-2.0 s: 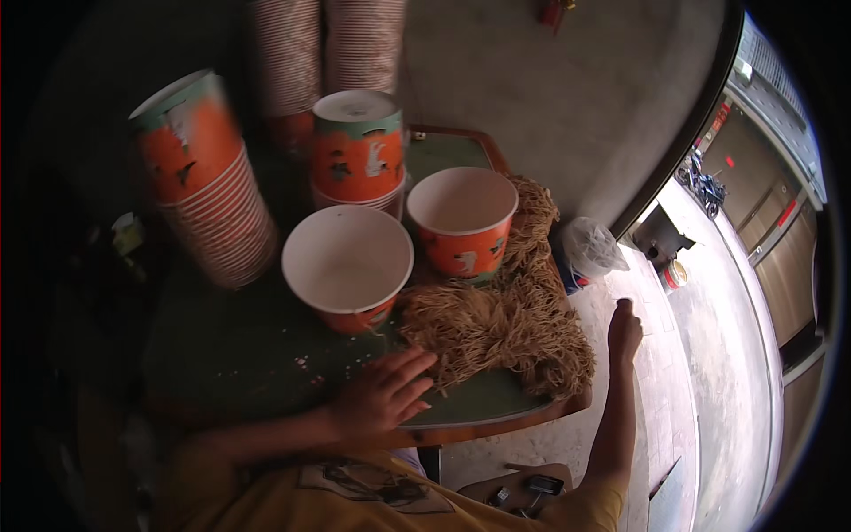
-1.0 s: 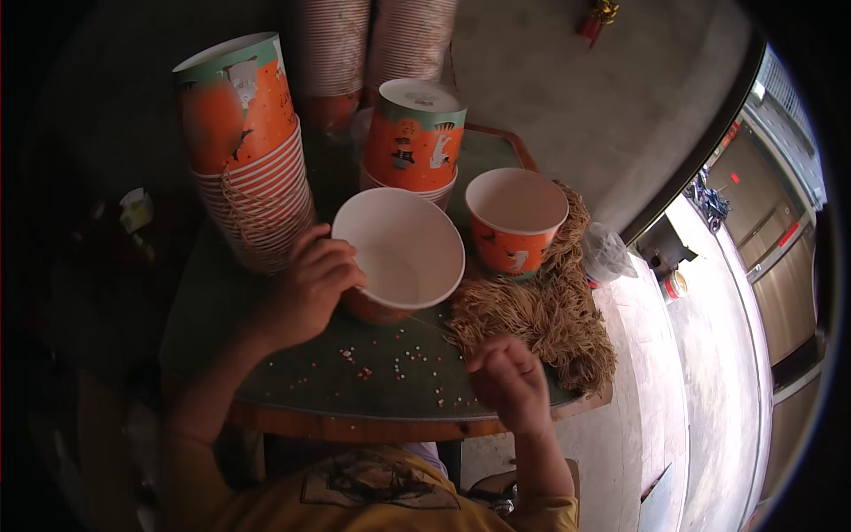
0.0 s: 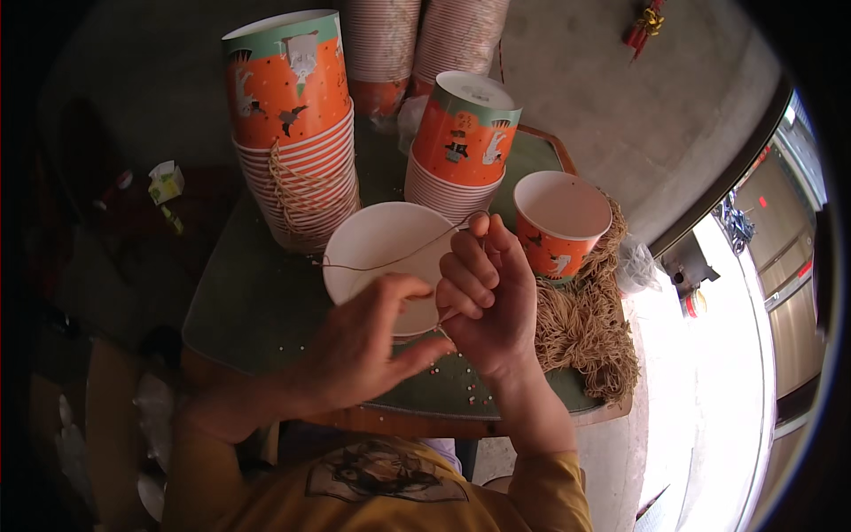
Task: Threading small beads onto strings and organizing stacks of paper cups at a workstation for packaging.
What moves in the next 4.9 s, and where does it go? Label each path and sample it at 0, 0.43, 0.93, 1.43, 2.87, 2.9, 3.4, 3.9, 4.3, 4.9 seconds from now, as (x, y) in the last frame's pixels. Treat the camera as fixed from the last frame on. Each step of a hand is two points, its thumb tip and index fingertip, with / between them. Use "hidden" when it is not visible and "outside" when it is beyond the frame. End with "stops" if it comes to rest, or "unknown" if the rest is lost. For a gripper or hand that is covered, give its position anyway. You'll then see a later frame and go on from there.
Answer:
piece of tan twine: (399, 259) (408, 245) (445, 286) (404, 281) (360, 257) (359, 256) (358, 257) (355, 261) (358, 254) (363, 249)
left hand: (428, 332)/(417, 284) (419, 316)/(421, 294) (456, 308)/(454, 268) (366, 339)/(380, 321) (411, 321)/(429, 300) (414, 316)/(427, 301) (422, 287)/(418, 283) (438, 303)/(443, 276) (445, 296)/(445, 299) (449, 300)/(450, 309)
right hand: (502, 221)/(484, 220) (525, 234)/(503, 238) (472, 287)/(469, 289) (452, 334)/(456, 330) (422, 320)/(434, 317) (423, 320)/(434, 317) (449, 304)/(456, 297) (440, 290)/(435, 287) (477, 291)/(469, 276) (467, 310)/(477, 301)

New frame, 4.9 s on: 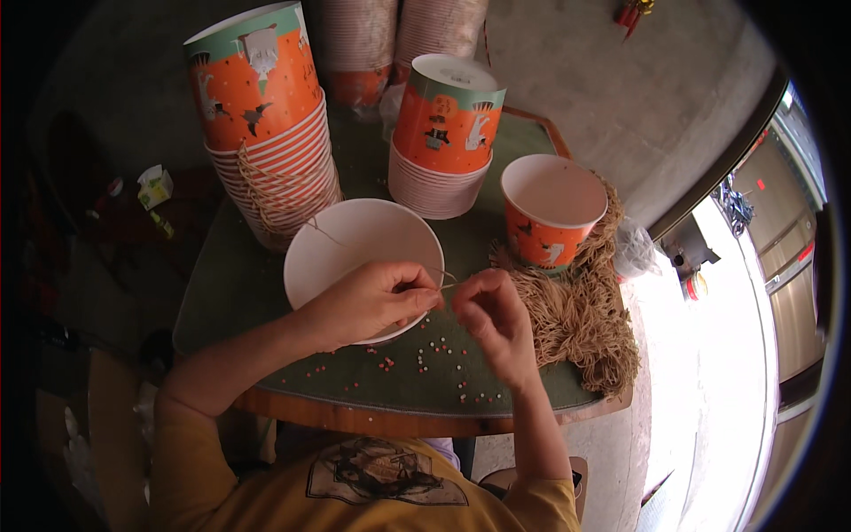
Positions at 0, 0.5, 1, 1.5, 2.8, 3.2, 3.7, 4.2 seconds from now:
piece of tan twine: (343, 246) (347, 257) (352, 254) (351, 261) stops
left hand: (434, 297)/(437, 306) (435, 292)/(442, 299) (430, 306)/(439, 293) (426, 314)/(440, 291) (426, 313)/(426, 298) (415, 316)/(419, 306) (419, 313)/(421, 304) (419, 307)/(423, 299)
right hand: (455, 307)/(466, 297) (430, 316)/(440, 315) (457, 311)/(457, 303) (440, 313)/(447, 305) (440, 316)/(443, 316) (437, 318)/(440, 316) (427, 329)/(439, 324) (434, 318)/(439, 316)

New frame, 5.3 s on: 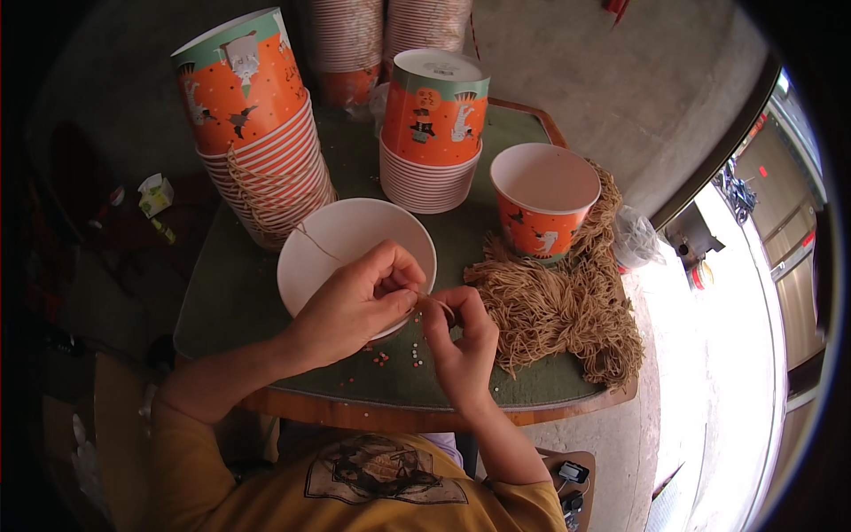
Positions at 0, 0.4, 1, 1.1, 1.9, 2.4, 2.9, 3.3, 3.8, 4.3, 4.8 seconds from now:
orange Halloween paper bucket: (354, 258) (354, 258) (354, 258) (354, 258) (354, 258) (354, 258) (354, 258) (354, 258) (342, 269) (358, 271) (387, 258)
piece of tan twine: (339, 261) (343, 254) (348, 258) (349, 258) (362, 263) (355, 261) (346, 255) (366, 283) (358, 283) (375, 310) (426, 284)
left hand: (415, 298)/(418, 285) (417, 295)/(414, 276) (419, 298)/(414, 278) (419, 300)/(415, 277) (417, 312)/(425, 285) (405, 312)/(410, 296) (387, 304)/(398, 295) (374, 366)/(379, 351) (382, 346)/(394, 346) (360, 318)/(370, 325) (351, 303)/(360, 308)
right hand: (423, 307)/(432, 306) (432, 307)/(442, 302) (430, 311)/(438, 306) (429, 311)/(438, 305) (426, 309)/(434, 308) (426, 314)/(433, 314) (425, 339)/(430, 339) (401, 365)/(412, 356) (381, 386)/(375, 375) (380, 392)/(369, 390) (384, 358)/(382, 350)

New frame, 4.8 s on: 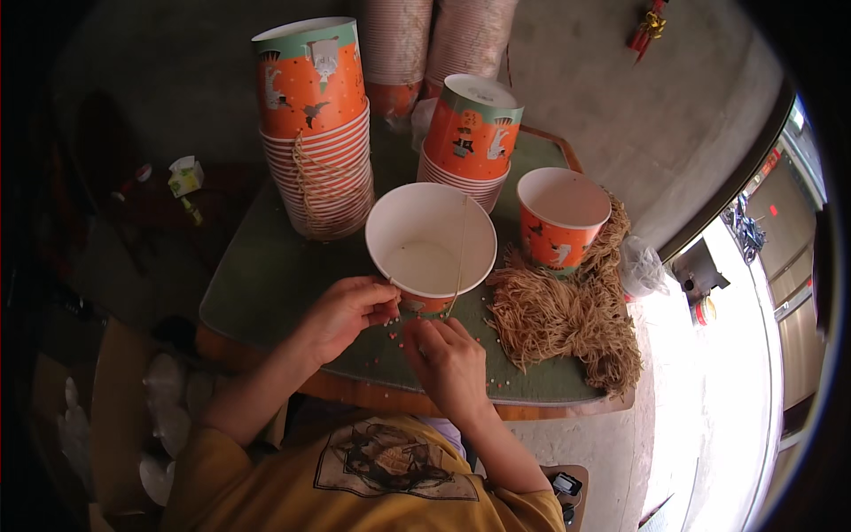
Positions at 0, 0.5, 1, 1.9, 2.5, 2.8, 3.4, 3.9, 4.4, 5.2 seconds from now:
orange Halloween paper bucket: (431, 247) (424, 243) (422, 240) outside (320, 47) (318, 62) (319, 72) stops
piece of tan twine: (457, 277) (428, 292) (462, 241) (266, 79) (308, 119) (316, 135) hidden hidden hidden hidden
left hand: (390, 286)/(397, 293) (385, 285)/(391, 292) (352, 283)/(358, 262) (265, 33)/outside (293, 53)/(257, 16) (298, 75)/(255, 38) (308, 91)/(257, 56) (288, 130)/(256, 82) (285, 138)/(258, 82) (283, 132)/(260, 75)
right hand: (413, 340)/(413, 332) (394, 346)/(396, 339) (461, 283)/(464, 268) (407, 1)/(408, 11) (374, 44)/(376, 39) (379, 53)/(378, 46) (378, 66)/(377, 60) (363, 118)/(374, 87) (359, 133)/(379, 91) (360, 129)/(381, 87)

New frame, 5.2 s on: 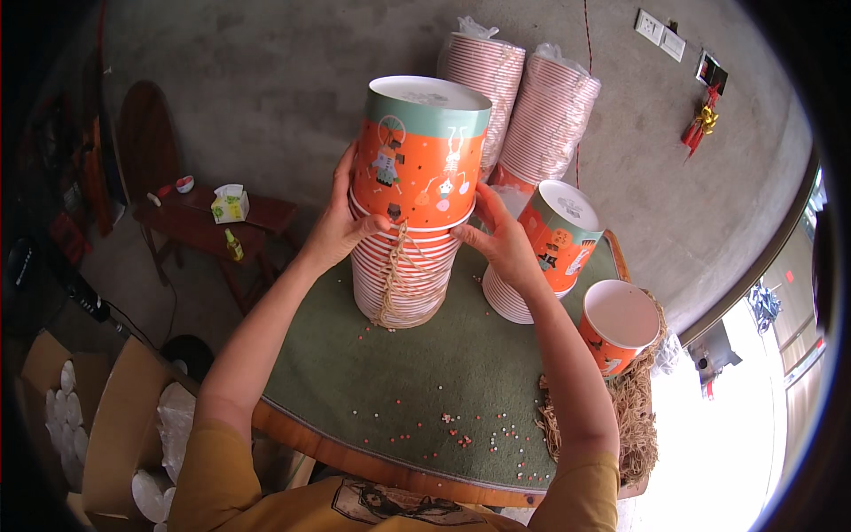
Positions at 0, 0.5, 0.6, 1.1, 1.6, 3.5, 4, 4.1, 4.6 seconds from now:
orange Halloween paper bucket: (618, 326) (618, 326) (618, 326) (618, 326) (618, 326) (619, 329) (544, 374) (537, 377) (486, 356)
left hand: (387, 228)/(353, 141) (379, 217)/(354, 130) (376, 215)/(354, 130) (379, 215)/(356, 130) (382, 221)/(356, 135) (421, 352)/(435, 323) (509, 340)/(547, 325) (503, 343)/(532, 336) (448, 303)/(460, 309)
right hand: (454, 229)/(474, 182) (451, 224)/(475, 176) (450, 225)/(475, 177) (451, 225)/(475, 180) (451, 228)/(474, 182) (600, 332)/(605, 325) (582, 392)/(578, 372) (574, 392)/(571, 370) (533, 391)/(531, 380)

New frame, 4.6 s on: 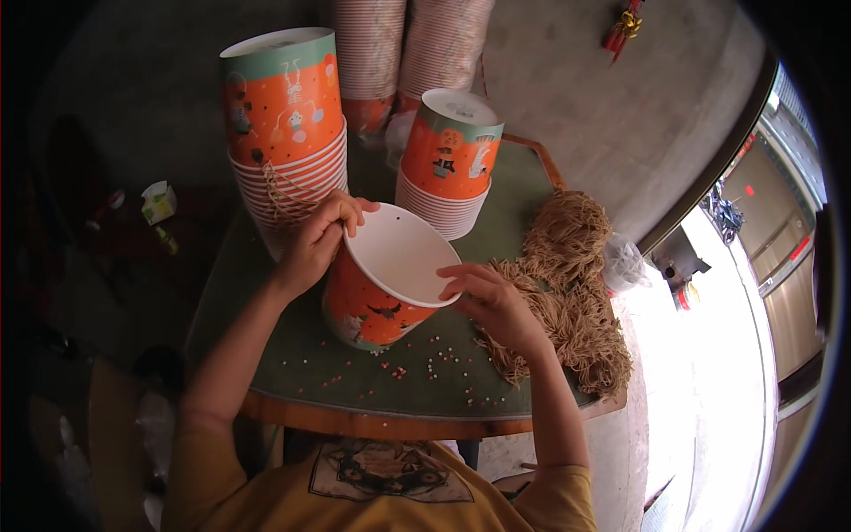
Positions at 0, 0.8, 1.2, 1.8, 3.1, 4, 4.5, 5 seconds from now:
orange Halloween paper bucket: (390, 275) (418, 253) (407, 266) (396, 274) stops
piece of tan twine: hidden hidden hidden (444, 382) (459, 391) (493, 371) (497, 376) (500, 376)
left hand: (341, 229)/(350, 231) (394, 286)/(400, 277) (402, 324)/(415, 312) (430, 393)/(435, 373) (434, 392)/(433, 388) (414, 367)/(414, 365) (390, 331)/(399, 318) (403, 335)/(412, 319)
right hand: (456, 307)/(450, 295) (486, 276)/(490, 255) (508, 352)/(512, 346) (457, 389)/(459, 377) (472, 358)/(471, 352) (418, 358)/(428, 356) (420, 346)/(435, 343) (425, 336)/(442, 334)

